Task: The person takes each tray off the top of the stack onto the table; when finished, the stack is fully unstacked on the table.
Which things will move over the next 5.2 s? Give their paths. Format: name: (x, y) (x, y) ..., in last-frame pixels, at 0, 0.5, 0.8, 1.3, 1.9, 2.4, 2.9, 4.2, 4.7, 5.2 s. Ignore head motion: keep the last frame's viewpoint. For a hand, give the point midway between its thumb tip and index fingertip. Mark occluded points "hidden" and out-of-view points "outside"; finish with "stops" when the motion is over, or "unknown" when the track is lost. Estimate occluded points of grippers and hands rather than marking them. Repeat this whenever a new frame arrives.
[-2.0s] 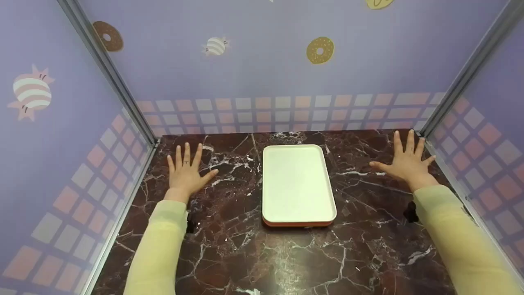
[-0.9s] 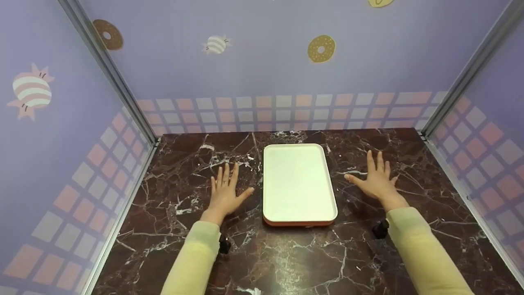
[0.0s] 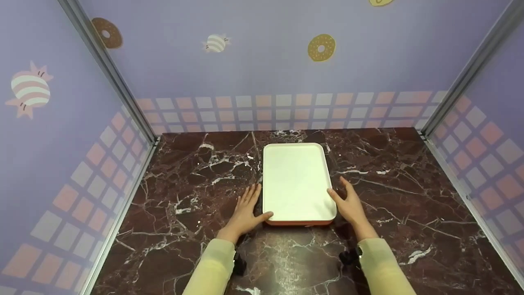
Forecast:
white tray: (297, 180) (297, 180) (297, 180) (301, 180) (304, 181) (310, 182) (319, 182) (369, 183) hidden hidden
right hand: (333, 180) (327, 193) (330, 196) (336, 192) (340, 198) (349, 198) (360, 198) (411, 209) unknown

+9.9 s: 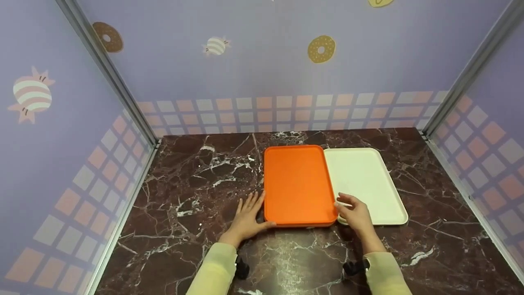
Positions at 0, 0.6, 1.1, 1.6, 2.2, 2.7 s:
dark orange tray: (299, 184) (299, 184) (301, 182) (308, 182) (310, 181) (319, 182)
right hand: (334, 195) (330, 201) (334, 199) (341, 197) (343, 200) (356, 199)

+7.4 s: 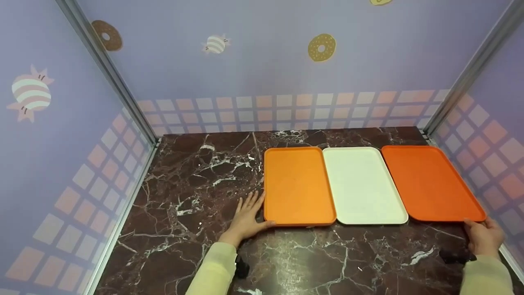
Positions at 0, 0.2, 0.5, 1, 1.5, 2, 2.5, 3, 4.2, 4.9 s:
right hand: (465, 208) (466, 210) (471, 212) (471, 214) (461, 211) (445, 204) (408, 191) (365, 187) (331, 189) (327, 189)

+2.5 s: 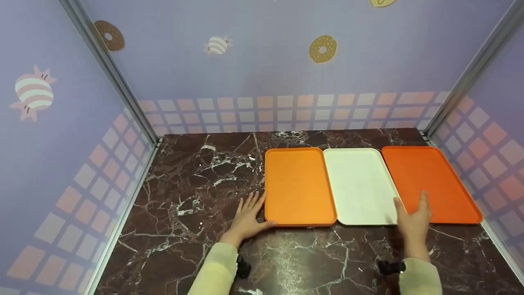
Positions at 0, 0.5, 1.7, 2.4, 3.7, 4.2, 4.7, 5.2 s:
light orange tray: (299, 186) (299, 186) (299, 186) (299, 186) (288, 184) (287, 184) (278, 184) (266, 181)
right hand: (408, 192) (365, 187) (331, 190) (328, 190) unknown

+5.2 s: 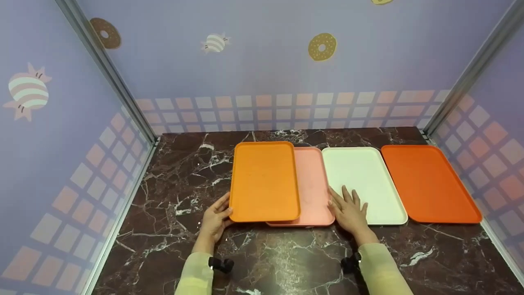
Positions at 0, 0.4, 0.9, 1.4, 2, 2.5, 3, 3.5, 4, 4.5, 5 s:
light orange tray: (264, 180) (247, 182) (231, 184) (227, 187) stops
left hand: (229, 196) (212, 198) (196, 200) (191, 201) (196, 201) (196, 204) (195, 206) (197, 205) (195, 199) (200, 191) (223, 191)

